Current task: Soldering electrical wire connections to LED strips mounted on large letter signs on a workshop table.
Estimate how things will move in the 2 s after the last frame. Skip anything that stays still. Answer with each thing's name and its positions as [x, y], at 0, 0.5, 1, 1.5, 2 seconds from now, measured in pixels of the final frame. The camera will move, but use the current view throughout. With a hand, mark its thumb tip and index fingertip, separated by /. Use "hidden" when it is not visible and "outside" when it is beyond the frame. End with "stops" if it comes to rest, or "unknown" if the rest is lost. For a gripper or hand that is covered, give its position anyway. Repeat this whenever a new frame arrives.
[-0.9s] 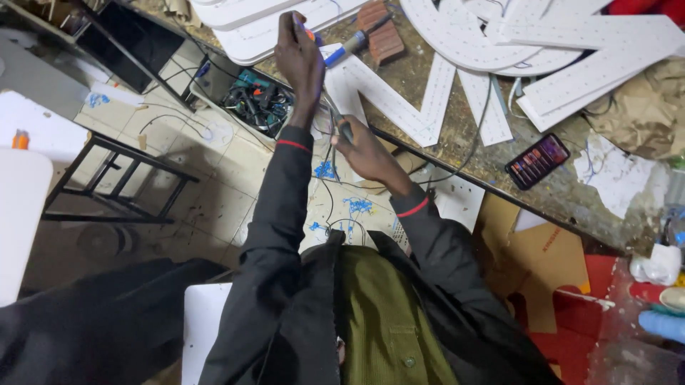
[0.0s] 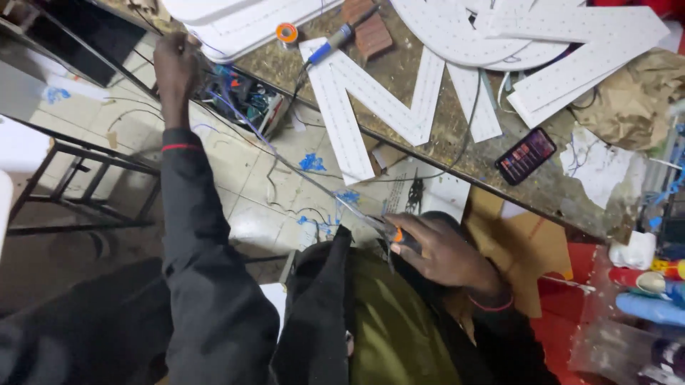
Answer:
orange and black handled pliers: [394, 233] [382, 169] [449, 176] [456, 195] [400, 190]
grey cable with blue inner wires: [289, 164] [346, 180] [404, 177] [366, 152] [383, 168]
left hand: [189, 36]/[197, 45] [317, 201]/[338, 196] [368, 197]/[372, 193] [346, 157]/[350, 160] [369, 164]/[368, 165]
right hand: [393, 247]/[385, 217] [373, 198]/[363, 172] [432, 196]/[427, 167] [443, 211]/[445, 185] [396, 208]/[399, 179]

